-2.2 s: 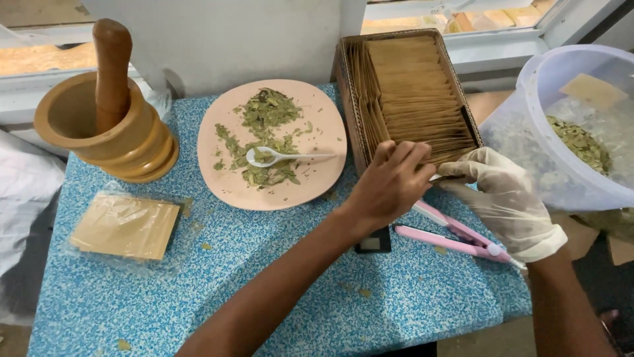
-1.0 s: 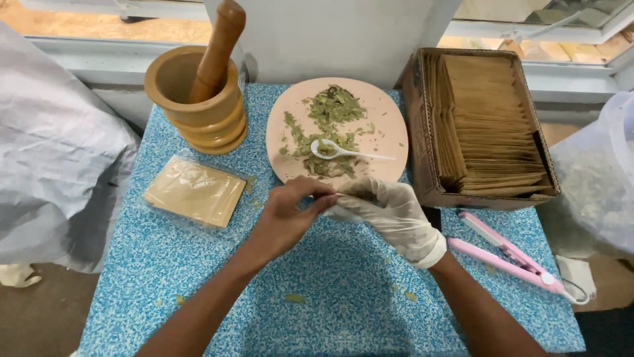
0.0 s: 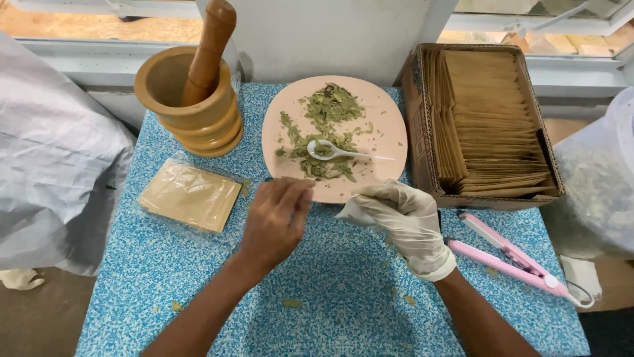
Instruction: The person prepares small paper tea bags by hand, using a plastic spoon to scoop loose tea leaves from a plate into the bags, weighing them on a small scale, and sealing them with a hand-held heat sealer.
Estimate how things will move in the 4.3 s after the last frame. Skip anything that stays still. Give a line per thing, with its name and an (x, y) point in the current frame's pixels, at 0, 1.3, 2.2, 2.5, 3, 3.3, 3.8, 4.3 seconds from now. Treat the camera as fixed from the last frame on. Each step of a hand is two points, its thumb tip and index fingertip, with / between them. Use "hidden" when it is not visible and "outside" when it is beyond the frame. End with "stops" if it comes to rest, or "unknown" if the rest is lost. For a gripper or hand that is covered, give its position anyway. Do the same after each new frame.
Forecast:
pink hand-held heat sealer: (507, 258) (507, 258) (484, 241) (416, 217) (379, 218) stops
left hand: (315, 196)/(320, 190) (330, 214)/(329, 202) (326, 212)/(327, 202) (333, 215)/(337, 209) stops
right hand: (355, 197)/(360, 188) (437, 243)/(451, 204) (459, 248)/(487, 208) (388, 236)/(419, 181) (346, 235)/(371, 187) (350, 231)/(371, 195) stops

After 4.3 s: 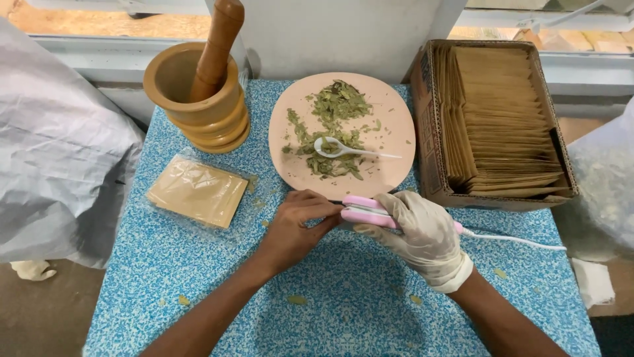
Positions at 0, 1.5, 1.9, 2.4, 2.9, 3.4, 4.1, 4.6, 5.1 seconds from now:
white paper tea bag: (359, 211) (351, 233) stops
right hand: (358, 226)/(375, 198) (363, 222)/(378, 205) (357, 222)/(372, 206) (343, 223)/(359, 205) (340, 224)/(358, 205) (353, 226)/(368, 209) (340, 224)/(360, 204) stops

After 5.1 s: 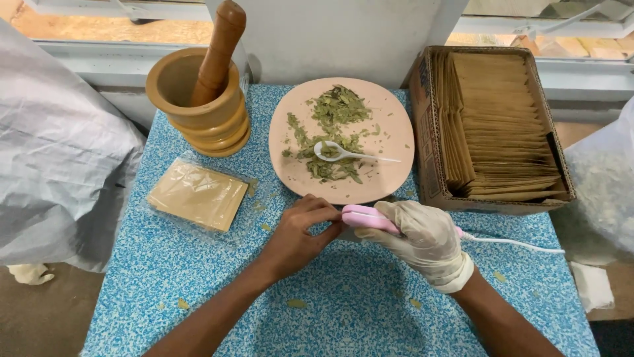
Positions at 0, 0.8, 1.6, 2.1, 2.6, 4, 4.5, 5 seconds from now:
pink hand-held heat sealer: (388, 221) (388, 222) (388, 222) (389, 223) (388, 223) (388, 222) (390, 221) (470, 236)
right hand: (339, 228)/(356, 210) (337, 228)/(354, 210) (343, 229)/(358, 211) (340, 230)/(355, 214) (342, 230)/(359, 212) (345, 236)/(359, 210) (361, 235)/(379, 202) (444, 250)/(470, 201)

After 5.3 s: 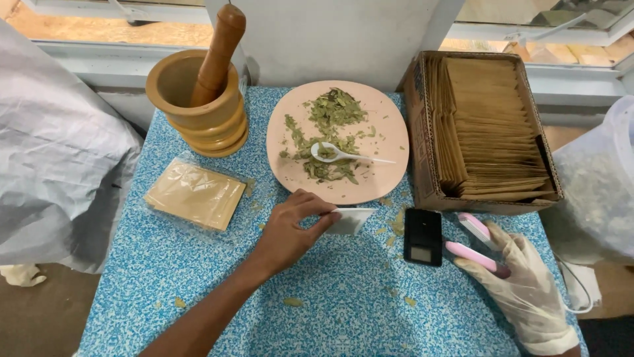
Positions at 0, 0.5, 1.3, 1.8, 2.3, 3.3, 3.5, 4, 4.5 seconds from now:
white paper tea bag: (350, 220) (347, 215) (342, 210) (338, 204) (245, 151) (236, 151) (236, 151) (243, 157) (262, 158)
pink hand-held heat sealer: (489, 251) (481, 269) stops
brown paper envelope: hidden hidden hidden hidden hidden hidden hidden (250, 222) (285, 212)
left hand: (336, 217)/(337, 211) (332, 213)/(332, 205) (343, 228)/(331, 199) (332, 218)/(334, 212) (248, 156)/(247, 156) (237, 154)/(234, 154) (239, 155)/(234, 154) (250, 160)/(248, 159) (271, 170)/(269, 167)
right hand: (465, 263)/(485, 218) (447, 257)/(476, 210) (335, 212)/(335, 203) (326, 222)/(331, 201) (245, 214)/(255, 208) (217, 219)/(231, 219) (217, 216)/(231, 215) (244, 209)/(252, 211) (296, 209)/(298, 215)

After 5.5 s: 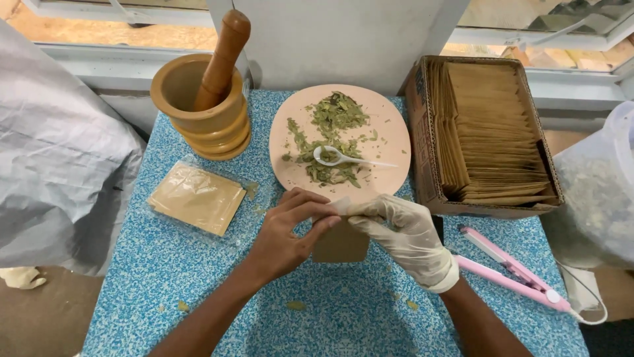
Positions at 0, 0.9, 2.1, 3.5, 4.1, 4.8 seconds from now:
white paper tea bag: (339, 206) (337, 210) (337, 214) hidden hidden (312, 170)
brown paper envelope: (340, 240) (345, 230) (345, 229) (342, 178) (333, 195) (353, 189)
left hand: (336, 220)/(336, 216) (333, 221)/(332, 220) (343, 230)/(336, 228) (332, 208)/(328, 206) (329, 210)/(325, 209) (319, 200)/(313, 177)
right hand: (343, 219)/(346, 215) (351, 219)/(345, 219) (341, 225)/(336, 228) (347, 210)/(346, 205) (347, 211)/(333, 196) (368, 198)/(371, 181)

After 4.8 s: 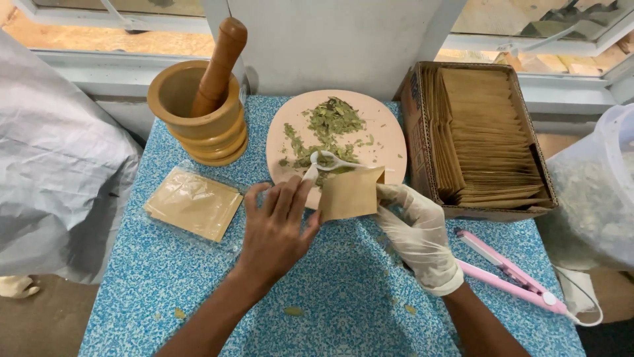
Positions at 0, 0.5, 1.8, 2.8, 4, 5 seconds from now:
white paper tea bag: (310, 176) (316, 191) hidden hidden (345, 194) (339, 196)
brown paper envelope: (351, 194) (351, 201) (342, 200) (351, 198) (336, 229) (319, 228)
left hand: (316, 205)/(310, 183) (318, 217)/(318, 198) (304, 192)/(298, 199) (311, 203)/(306, 204) (358, 281)/(341, 198) (351, 259)/(339, 199)
right hand: (365, 204)/(368, 187) (381, 193)/(383, 186) (369, 198)/(377, 191) (378, 190)/(387, 191) (361, 216)/(352, 219) (358, 213)/(355, 207)

